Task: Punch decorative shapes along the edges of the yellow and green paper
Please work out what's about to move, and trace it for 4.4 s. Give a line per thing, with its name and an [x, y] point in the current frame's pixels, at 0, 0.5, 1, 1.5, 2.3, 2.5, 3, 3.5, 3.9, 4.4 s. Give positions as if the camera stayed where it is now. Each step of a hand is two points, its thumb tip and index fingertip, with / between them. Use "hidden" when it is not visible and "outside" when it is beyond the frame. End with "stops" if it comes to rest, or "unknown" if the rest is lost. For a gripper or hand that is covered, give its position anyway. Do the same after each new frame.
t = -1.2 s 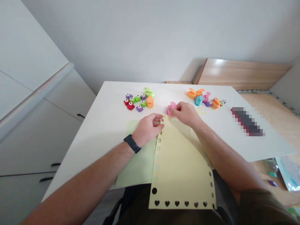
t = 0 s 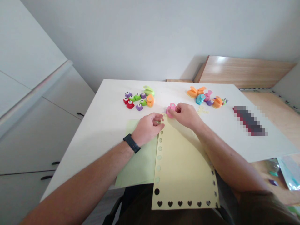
right hand: [170, 109]/[177, 114] [168, 112]/[176, 118] [172, 107]/[177, 111] [172, 107]/[171, 107] [171, 108]/[171, 108] [171, 107]/[171, 109] [171, 108]/[172, 111] [171, 107]/[171, 111] [171, 108]/[173, 113] [169, 113]/[170, 109]

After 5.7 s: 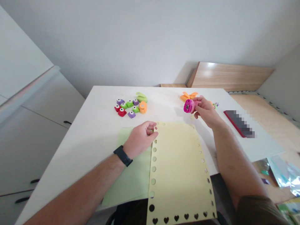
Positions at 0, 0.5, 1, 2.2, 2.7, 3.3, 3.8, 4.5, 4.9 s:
yellow paper sheet with punched edges: [179, 169] [179, 169] [179, 172] [185, 179] [185, 179] [183, 179] [184, 178] [183, 178] [183, 176]
pink lever craft punch: [189, 106] [190, 106] [184, 110] [183, 111] [183, 111] [183, 111] [183, 111] [183, 111] [190, 105]
left hand: [158, 133]/[157, 126] [158, 133]/[157, 125] [160, 135]/[158, 125] [161, 143]/[154, 146] [162, 142]/[156, 145] [162, 142]/[157, 145] [162, 141]/[156, 145] [162, 141]/[156, 144] [161, 138]/[154, 142]
right hand: [193, 106]/[193, 101] [194, 105]/[194, 101] [186, 107]/[187, 104] [164, 132]/[161, 131] [167, 130]/[166, 130] [169, 131]/[167, 130] [178, 121]/[177, 122] [183, 110]/[186, 104] [191, 104]/[192, 101]

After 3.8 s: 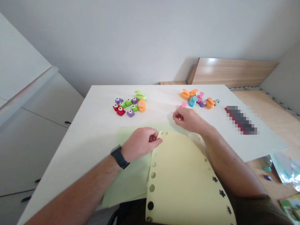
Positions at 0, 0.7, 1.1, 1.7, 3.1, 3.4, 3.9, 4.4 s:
yellow paper sheet with punched edges: [183, 177] [183, 177] [183, 174] [177, 170] [170, 170] stops
pink lever craft punch: [183, 106] [182, 109] [190, 103] stops
orange lever craft punch: [142, 106] [142, 106] [142, 106] [142, 106] [162, 114] [162, 114] [164, 118] [162, 119]
left hand: [161, 140]/[155, 143] [161, 139]/[155, 143] [160, 137]/[154, 141] [154, 129]/[150, 134] [152, 127]/[150, 129] stops
right hand: [178, 119]/[176, 120] [183, 108]/[186, 102] [191, 101]/[192, 98] [152, 105]/[153, 101] [164, 114]/[165, 109] [167, 117]/[164, 112] [171, 117]/[165, 117] [167, 118]/[158, 113]

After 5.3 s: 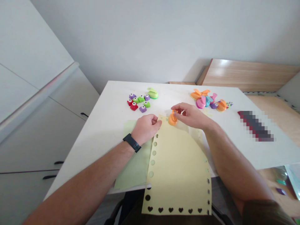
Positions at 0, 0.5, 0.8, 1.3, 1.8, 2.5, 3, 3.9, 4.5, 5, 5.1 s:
right hand: [176, 114]/[172, 110] [176, 119]/[172, 111] [175, 119]/[171, 110] [174, 119]/[171, 109] [174, 112]/[171, 110] [172, 111]/[174, 111] [172, 111]/[174, 113] [169, 113]/[177, 115] [169, 112]/[180, 117] [172, 110]/[178, 114] [172, 111]/[178, 114]

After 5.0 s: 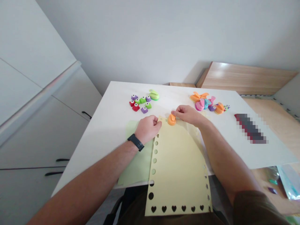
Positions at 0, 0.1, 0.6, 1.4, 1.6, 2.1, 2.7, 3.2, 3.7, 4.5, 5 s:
orange lever craft punch: [172, 119] [172, 119] [176, 114] [182, 110] [181, 110] [182, 109] [182, 109] [182, 109] [182, 109] [194, 105] [194, 105]
light green lever craft punch: [154, 95] [154, 95] [154, 95] [154, 95] [154, 95] [154, 95] [154, 95] [154, 95] [154, 95] [154, 95] [161, 98]
right hand: [172, 112]/[178, 116] [172, 112]/[178, 116] [176, 114]/[180, 113] [182, 109]/[186, 110] [181, 108]/[185, 109] [173, 122]/[172, 119] [177, 119]/[177, 120] [200, 110]/[201, 109] [181, 107]/[185, 108] [159, 99]/[163, 95] [163, 97]/[164, 96]

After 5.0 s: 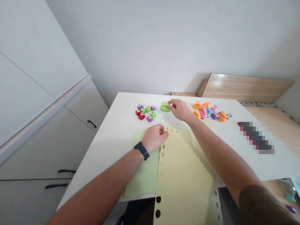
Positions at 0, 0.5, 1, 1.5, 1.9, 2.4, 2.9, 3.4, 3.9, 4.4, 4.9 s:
light green lever craft punch: [165, 107] [183, 123] [182, 124] [181, 125] [180, 124] [181, 123] [182, 124] [182, 123] [181, 126] stops
right hand: [168, 106]/[168, 105] [189, 121]/[185, 119] [189, 122]/[184, 121] [186, 126]/[188, 126] [183, 124]/[186, 126] [182, 123]/[187, 127] [183, 123]/[187, 127] [184, 123]/[187, 128] [184, 126]/[187, 131] [186, 120]/[190, 127] [184, 121]/[183, 123]

